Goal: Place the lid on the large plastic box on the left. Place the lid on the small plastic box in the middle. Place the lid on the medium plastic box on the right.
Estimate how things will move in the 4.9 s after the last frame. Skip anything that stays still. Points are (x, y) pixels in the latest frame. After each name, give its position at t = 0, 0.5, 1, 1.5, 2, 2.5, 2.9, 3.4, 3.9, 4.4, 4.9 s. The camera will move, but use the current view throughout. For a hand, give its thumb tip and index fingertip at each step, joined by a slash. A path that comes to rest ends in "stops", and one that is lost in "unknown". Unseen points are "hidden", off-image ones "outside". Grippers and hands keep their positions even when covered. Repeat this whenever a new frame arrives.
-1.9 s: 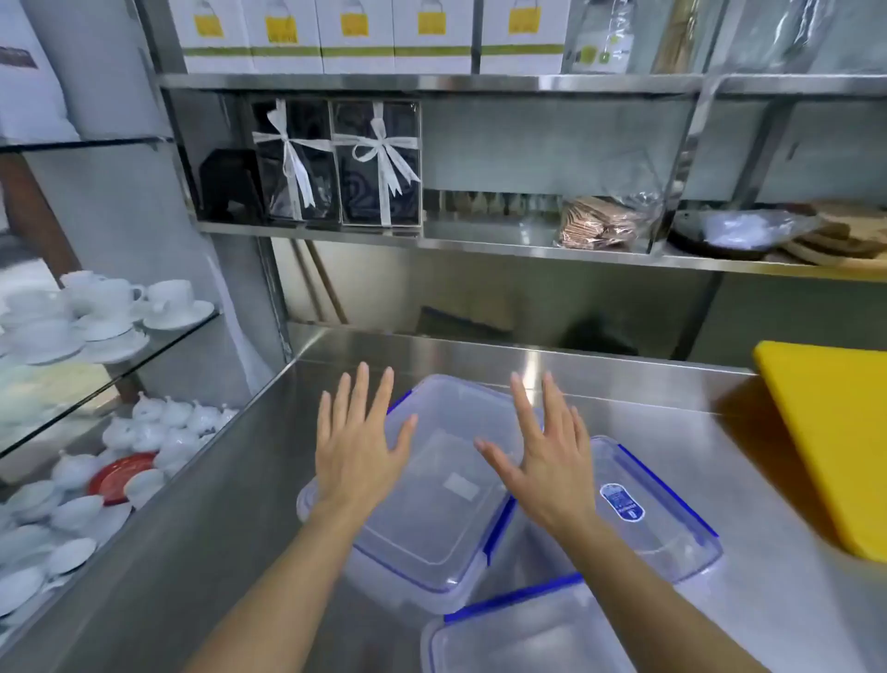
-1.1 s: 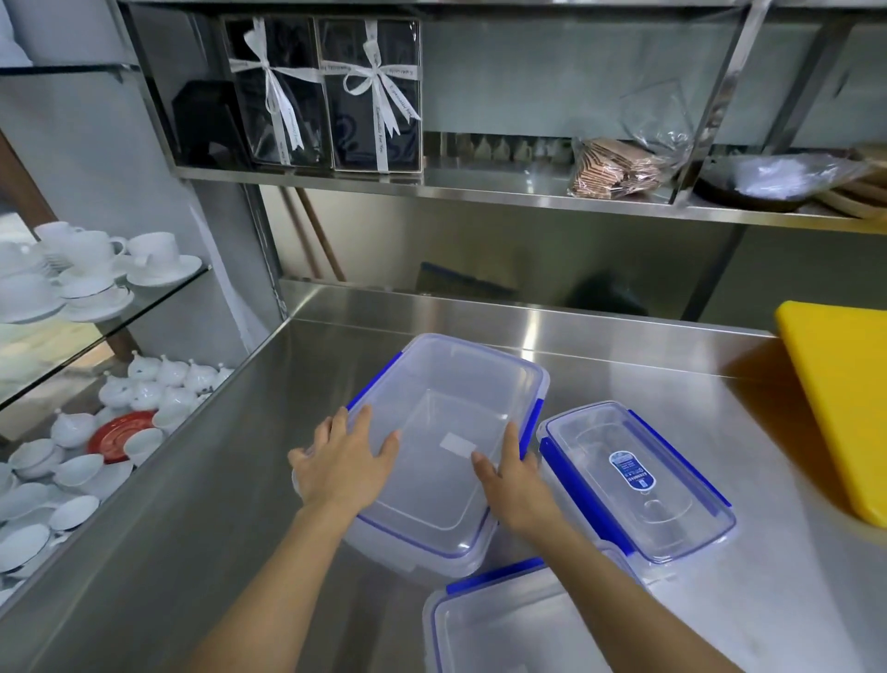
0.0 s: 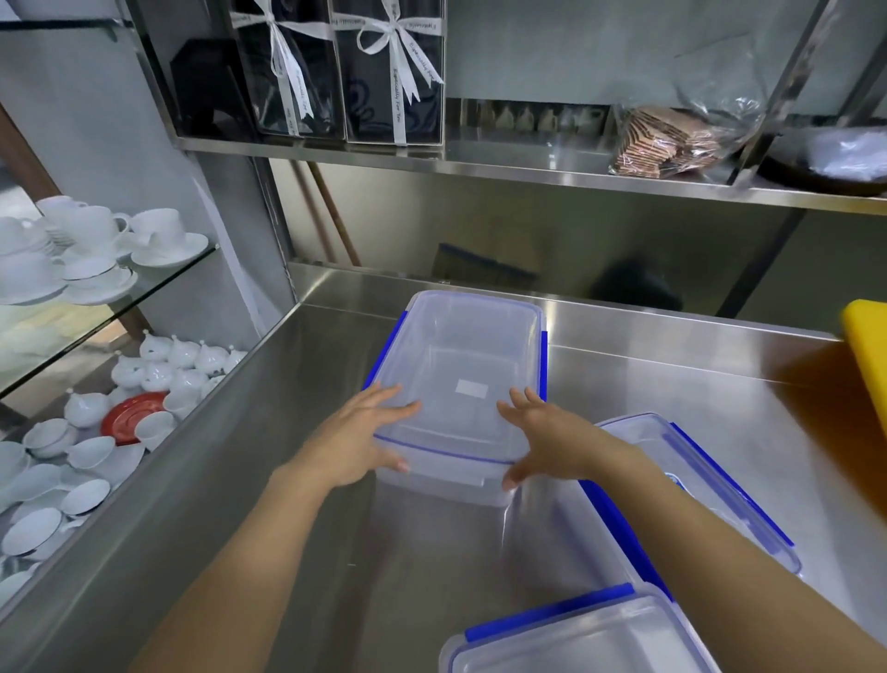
large clear plastic box with blue-clip lid: (457, 389) (459, 368) stops
small clear plastic box with blue label on lid: (689, 497) (689, 497) (667, 511) (647, 481) (638, 452) (617, 379) stops
medium clear plastic box with blue-clip lid: (579, 638) (579, 638) (579, 638) (579, 638) (579, 638) (579, 638) (579, 638) outside (567, 670) (640, 602) (692, 571)
left hand: (413, 466)/(422, 395) (418, 434)/(420, 377) (627, 514)/(599, 495) (672, 531)/(583, 444) (638, 505)/(637, 477) (613, 465)/(607, 390) (626, 464)/(610, 398) (623, 573)/(590, 563) (618, 591)/(578, 576) (676, 578)/(585, 493) (679, 666)/(664, 556)
right hand: (501, 485)/(494, 395) (501, 447)/(501, 379) (647, 470)/(661, 430) (651, 497)/(691, 452) (669, 527)/(668, 459) (634, 441)/(656, 394) (623, 447)/(657, 389) (633, 571)/(630, 550) (639, 578)/(643, 563) outside/(671, 545) (720, 647)/(725, 531)

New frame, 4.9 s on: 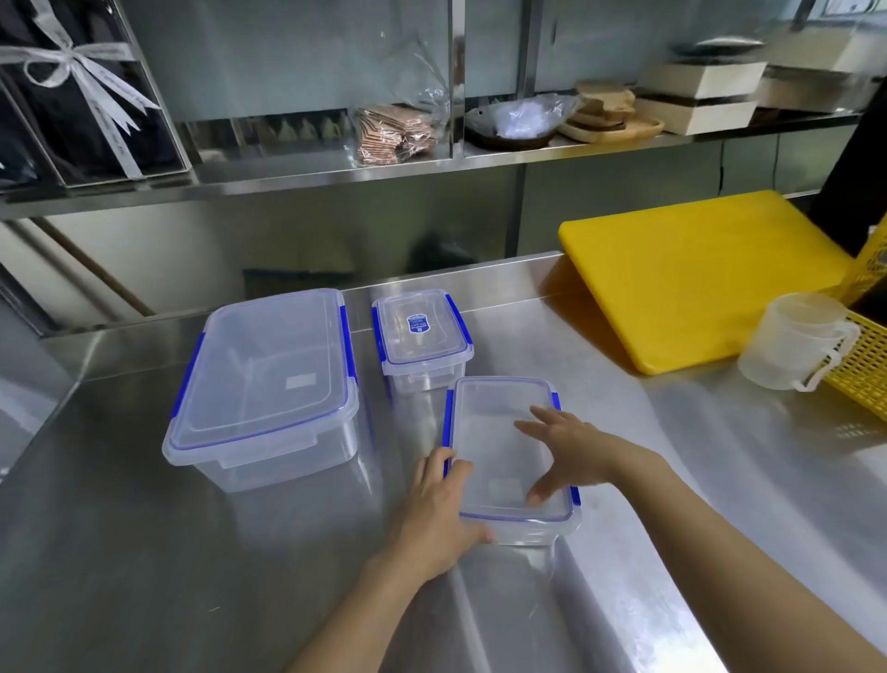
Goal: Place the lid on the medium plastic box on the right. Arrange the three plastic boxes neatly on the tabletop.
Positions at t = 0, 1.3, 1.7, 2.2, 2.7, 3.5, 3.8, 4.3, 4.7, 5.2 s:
large clear plastic box with blue-clip lid: (268, 384) (268, 384) (268, 384) (268, 384) (271, 383) (222, 398) (197, 406) stops
small clear plastic box with blue label on lid: (421, 337) (421, 337) (421, 337) (421, 337) (421, 337) (421, 337) (418, 335) (421, 334) (402, 337) (402, 337)
medium clear plastic box with blue-clip lid: (509, 455) (527, 320) stops
left hand: (498, 522)/(472, 451) (529, 366)/(515, 323) (524, 357)/(508, 334) (283, 336)/(241, 318) (204, 421)/(173, 407) (146, 416)/(118, 406) (355, 351)/(332, 318) (426, 384)/(391, 346) (408, 392)/(373, 349) (512, 330)/(482, 306)
right hand: (521, 493)/(511, 414) (555, 371)/(560, 351) (552, 375)/(560, 339) (359, 348)/(382, 329) (287, 395)/(315, 361) (291, 374)/(311, 376) (427, 334)/(440, 331) (435, 349)/(462, 331) (419, 350)/(445, 332) (536, 316)/(574, 309)

